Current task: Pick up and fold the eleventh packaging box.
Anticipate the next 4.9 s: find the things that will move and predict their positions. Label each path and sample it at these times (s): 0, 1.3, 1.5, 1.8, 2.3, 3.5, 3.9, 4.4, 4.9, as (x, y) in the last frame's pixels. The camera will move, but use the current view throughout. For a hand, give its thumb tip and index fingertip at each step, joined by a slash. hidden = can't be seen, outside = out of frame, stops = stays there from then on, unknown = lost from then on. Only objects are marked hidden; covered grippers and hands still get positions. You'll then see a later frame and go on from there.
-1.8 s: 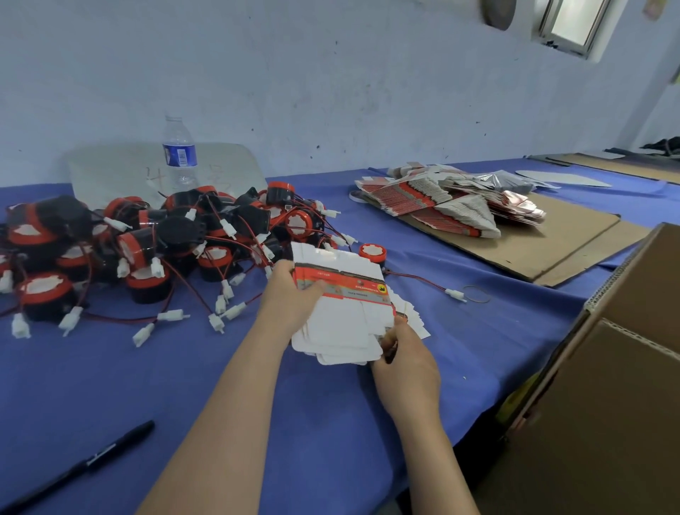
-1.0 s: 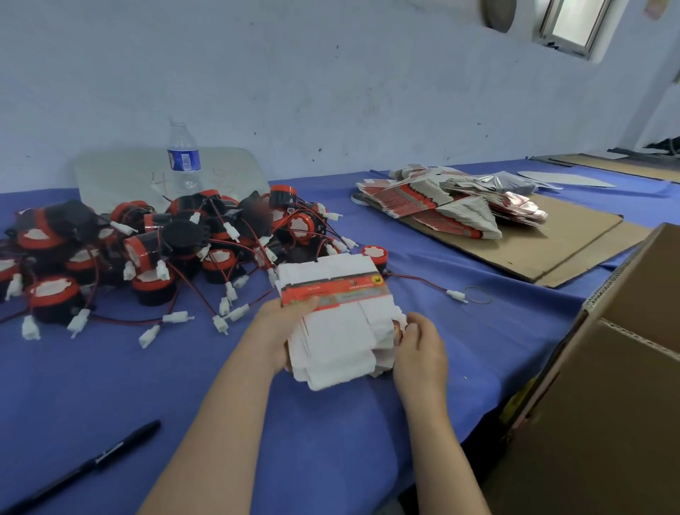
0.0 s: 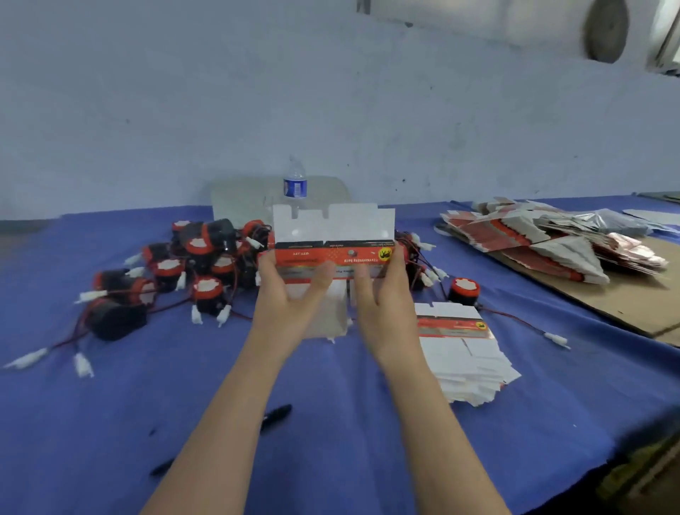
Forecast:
red and white packaging box: (333, 260) (229, 306) (234, 311) (239, 313) (214, 336) (265, 310) (235, 313) (220, 314) (257, 287)
left hand: (331, 265)/(297, 245) (237, 321)/(190, 302) (227, 321)/(197, 308) (246, 322)/(195, 297) (213, 308)/(168, 301) (270, 343)/(238, 283) (228, 321)/(238, 305) (214, 310)/(211, 282) (212, 307)/(200, 293)
right hand: (357, 260)/(373, 232) (254, 307)/(263, 295) (263, 299)/(270, 299) (296, 289)/(278, 276) (265, 346)/(241, 335) (297, 284)/(283, 304) (271, 302)/(263, 298) (228, 317)/(238, 282) (242, 306)/(281, 276)

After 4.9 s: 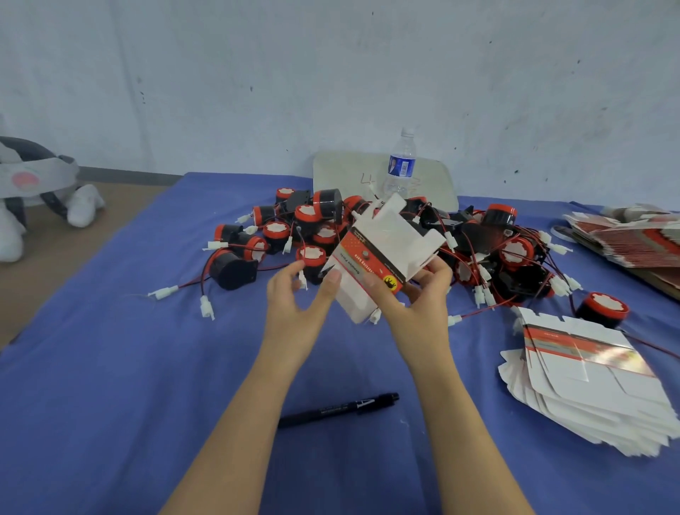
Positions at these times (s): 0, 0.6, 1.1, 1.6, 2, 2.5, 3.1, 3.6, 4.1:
red and white packaging box: (379, 260) (339, 286) (333, 298) (360, 296) (345, 295) (346, 302) (351, 312) (321, 288) (330, 294)
left hand: (336, 273)/(316, 258) (300, 270)/(322, 298) (298, 264)/(329, 270) (314, 261)/(315, 254) (325, 275)/(329, 261) (327, 280)/(318, 259) (339, 285)/(334, 256) (324, 272)/(323, 257) (336, 292)/(319, 254)
right hand: (363, 277)/(406, 252) (364, 267)/(343, 265) (334, 298)/(338, 264) (355, 297)/(376, 276) (349, 294)/(349, 302) (343, 293)/(360, 252) (351, 297)/(342, 280) (323, 288)/(343, 243) (335, 284)/(335, 253)

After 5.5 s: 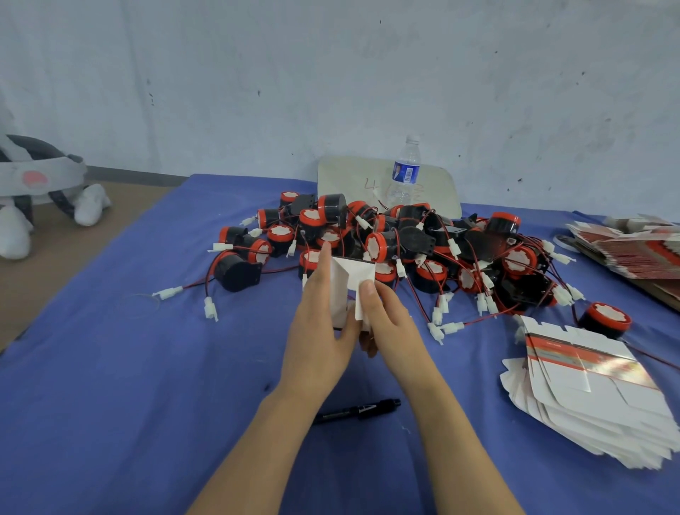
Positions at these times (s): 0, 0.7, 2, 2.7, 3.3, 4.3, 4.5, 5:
red and white packaging box: (348, 291) (353, 290) (363, 293) (362, 293) (359, 281) (342, 303) (347, 312) (343, 320)
left hand: (359, 303)/(331, 241) (361, 313)/(340, 271) (359, 297)/(352, 259) (349, 290)/(351, 261) (336, 280)/(343, 259) (312, 305)/(313, 293) (315, 310)/(312, 302) (296, 310)/(302, 303)
right hand: (361, 283)/(348, 290) (362, 283)/(348, 295) (361, 288)/(352, 286) (364, 285)/(344, 296) (351, 292)/(341, 289) (342, 311)/(338, 303) (381, 307)/(372, 287) (389, 319)/(374, 334)

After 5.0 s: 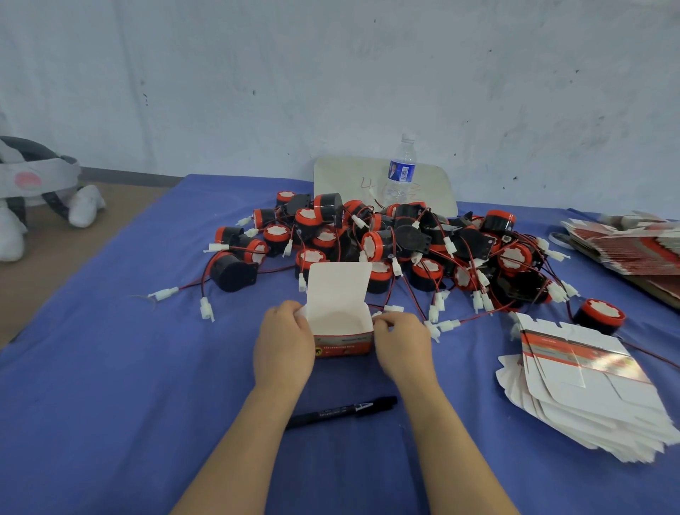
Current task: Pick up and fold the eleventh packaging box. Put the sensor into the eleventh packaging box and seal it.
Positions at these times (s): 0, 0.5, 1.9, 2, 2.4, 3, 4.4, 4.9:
red and white packaging box: (340, 319) (341, 324) (284, 281) (271, 277) (298, 279) (340, 320) (337, 320) (347, 324)
red and black wired sensor: (310, 259) (310, 259) (324, 276) (325, 277) (356, 315) (362, 276) (337, 322) (341, 325)
left hand: (293, 309)/(299, 302) (296, 296)/(299, 320) (250, 291)/(242, 271) (242, 292)/(229, 274) (263, 292)/(258, 269) (299, 306)/(323, 289) (331, 311)/(324, 289) (334, 312)/(330, 289)
right hand: (386, 318)/(371, 333) (364, 310)/(379, 342) (380, 314)/(375, 307) (389, 311)/(384, 310) (386, 322)/(403, 306) (341, 296)/(368, 251) (364, 295)/(356, 289) (393, 269)/(388, 255)

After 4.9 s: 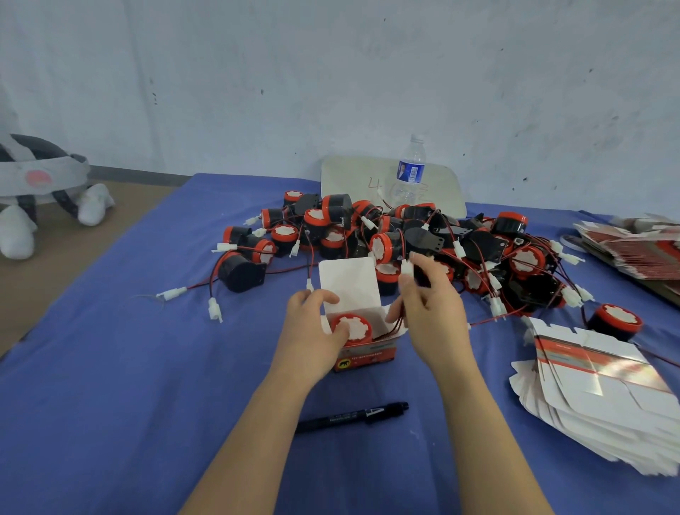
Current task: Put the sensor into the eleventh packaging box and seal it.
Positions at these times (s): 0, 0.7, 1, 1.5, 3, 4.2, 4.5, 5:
left hand: (344, 314)/(340, 290) (345, 316)/(340, 292) (346, 314)/(341, 292) (346, 316)/(343, 293) (348, 315)/(343, 298) (347, 316)/(344, 304) stops
right hand: (404, 272)/(400, 258) (406, 289)/(384, 278) (390, 304)/(379, 287) (380, 301)/(384, 307) (394, 298)/(387, 290) (372, 283)/(363, 276) (387, 288)/(379, 287) (386, 302)/(376, 294)

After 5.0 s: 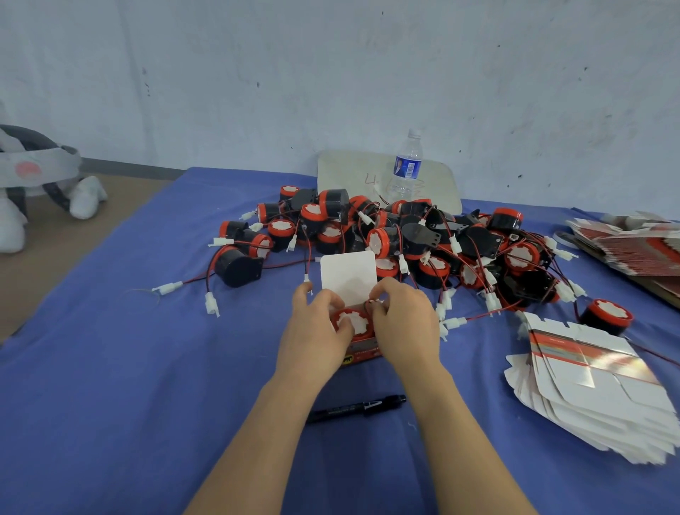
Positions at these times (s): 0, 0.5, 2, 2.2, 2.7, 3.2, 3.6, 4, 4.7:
left hand: (345, 311)/(342, 299) (345, 311)/(342, 299) (343, 309)/(316, 256) (338, 307)/(315, 265) (333, 298)/(336, 274) (329, 304)/(336, 294) (342, 326)/(357, 299) (345, 312)/(353, 295) (334, 299)/(349, 295)
right hand: (383, 297)/(373, 289) (366, 304)/(361, 306) (377, 302)/(382, 271) (362, 297)/(361, 300) (372, 312)/(389, 259) (370, 315)/(363, 298) (358, 331)/(352, 298) (359, 318)/(352, 298) (361, 324)/(353, 300)

